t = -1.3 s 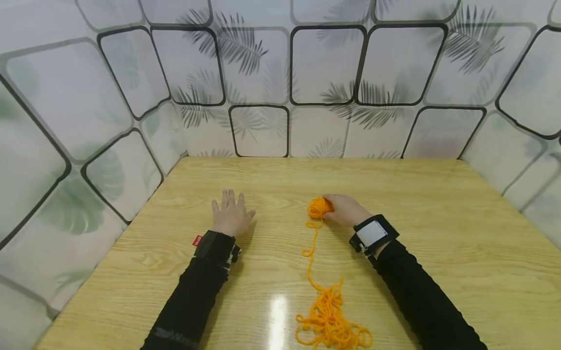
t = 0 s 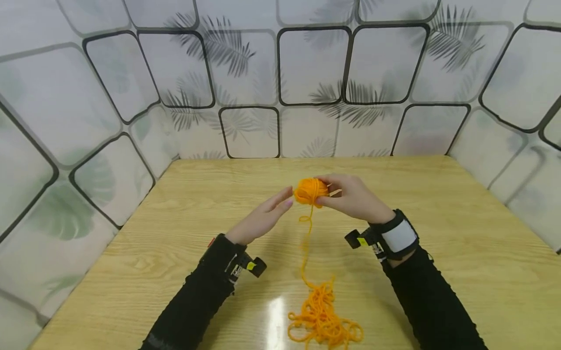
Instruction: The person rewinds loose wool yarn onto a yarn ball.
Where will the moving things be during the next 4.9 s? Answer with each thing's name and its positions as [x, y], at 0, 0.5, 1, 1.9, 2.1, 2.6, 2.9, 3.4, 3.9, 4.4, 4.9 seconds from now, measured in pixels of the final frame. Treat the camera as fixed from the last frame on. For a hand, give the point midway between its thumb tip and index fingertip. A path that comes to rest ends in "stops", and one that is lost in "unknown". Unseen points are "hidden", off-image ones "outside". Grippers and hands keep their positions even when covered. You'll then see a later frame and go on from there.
orange yarn ball: [310, 192] [313, 189] [312, 191] [318, 212] [318, 218] [316, 222] [313, 216] [316, 195] [316, 182] [318, 177] [322, 185]
left hand: [293, 193] [318, 206] [317, 215] [310, 202] [309, 199] [305, 198] [307, 199] [313, 203] [317, 207] [318, 208] [309, 203]
right hand: [313, 190] [317, 187] [317, 187] [319, 205] [319, 211] [317, 219] [315, 212] [316, 194] [321, 179] [325, 172] [328, 177]

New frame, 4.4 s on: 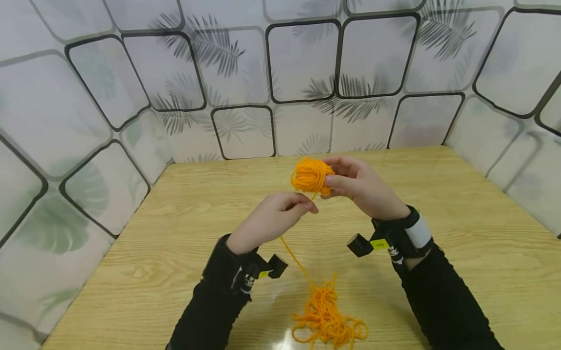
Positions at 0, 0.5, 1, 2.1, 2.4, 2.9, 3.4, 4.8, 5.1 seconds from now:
orange yarn ball: [312, 176] [316, 185] [316, 203] [308, 207] [307, 197] [308, 181] [311, 173] [327, 200] [324, 206]
loose tangle of orange yarn: [326, 315] [326, 315] [324, 314] [316, 306] [317, 306] [316, 306] [317, 306] [308, 292] [308, 292]
left hand: [313, 208] [304, 203] [295, 199] [297, 196] [302, 198] [310, 202] [313, 205] [300, 199] [295, 196]
right hand: [318, 171] [321, 176] [316, 193] [308, 201] [310, 193] [315, 177] [320, 170] [324, 190] [322, 195]

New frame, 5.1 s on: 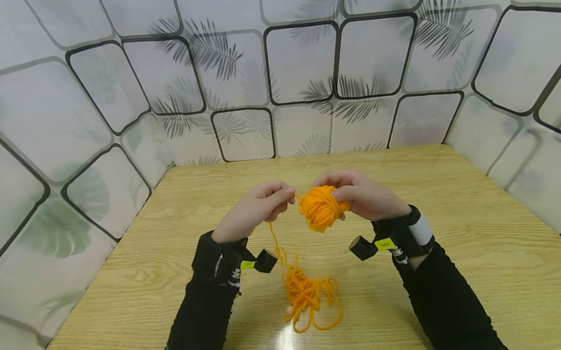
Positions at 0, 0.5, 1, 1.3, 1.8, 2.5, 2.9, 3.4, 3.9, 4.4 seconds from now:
orange yarn ball: [322, 207] [314, 211] [308, 215] [304, 206] [304, 185] [315, 169] [318, 172] [327, 191] [326, 203] [315, 216]
left hand: [294, 197] [292, 195] [293, 196] [296, 198] [306, 206] [313, 214] [312, 214] [305, 210] [292, 201] [287, 197]
right hand: [320, 196] [313, 202] [306, 206] [306, 200] [310, 182] [325, 164] [324, 165] [327, 180] [323, 191] [311, 205]

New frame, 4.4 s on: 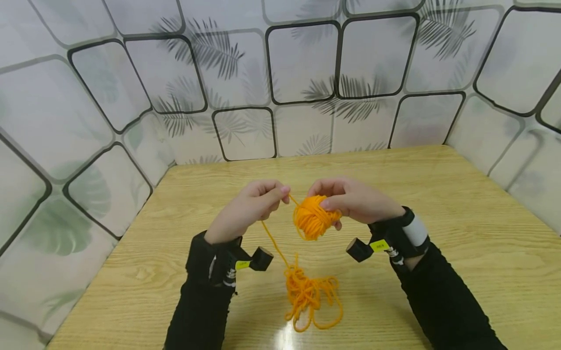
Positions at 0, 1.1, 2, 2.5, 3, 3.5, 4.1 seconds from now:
orange yarn ball: [316, 216] [301, 198] [308, 178] [309, 190] [306, 213] [303, 223] [299, 208]
left hand: [288, 196] [303, 204] [307, 208] [298, 201] [295, 202] stops
right hand: [313, 205] [302, 193] [316, 170] [314, 181] [307, 201] [300, 212] [301, 200]

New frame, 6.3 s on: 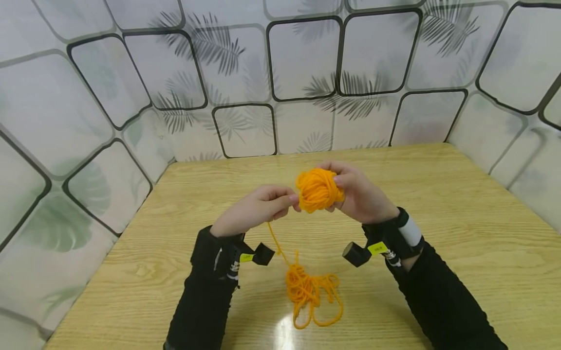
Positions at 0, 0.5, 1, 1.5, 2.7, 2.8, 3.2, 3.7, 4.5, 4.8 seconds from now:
orange yarn ball: [319, 190] [311, 216] [302, 225] [297, 214] [308, 175] [308, 175] [308, 189] [305, 214] [296, 208] [299, 193]
left hand: [299, 203] [287, 193] [289, 194] [294, 197] [303, 204] [301, 203] [291, 203] [287, 199] [286, 198] [290, 200]
right hand: [319, 178] [309, 204] [300, 216] [298, 204] [318, 167] [317, 167] [314, 179] [306, 203] [300, 199] [304, 187]

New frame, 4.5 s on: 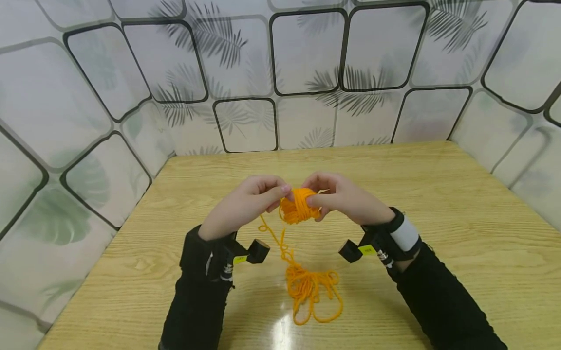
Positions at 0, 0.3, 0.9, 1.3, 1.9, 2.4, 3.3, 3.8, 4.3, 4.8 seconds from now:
orange yarn ball: [299, 205] [302, 190] [309, 169] [316, 167] [319, 180] [311, 207] [299, 207] [302, 192] [307, 175] [316, 163]
loose tangle of orange yarn: [307, 287] [306, 286] [306, 287] [305, 287] [305, 287] [304, 287] [287, 273] [282, 266] stops
left hand: [289, 195] [293, 197] [308, 204] [309, 205] [303, 202] [291, 197] [290, 195] [292, 197] [302, 201] [310, 210]
right hand: [303, 196] [307, 184] [319, 162] [324, 158] [324, 170] [312, 195] [302, 198] [305, 185] [315, 168] [326, 156]

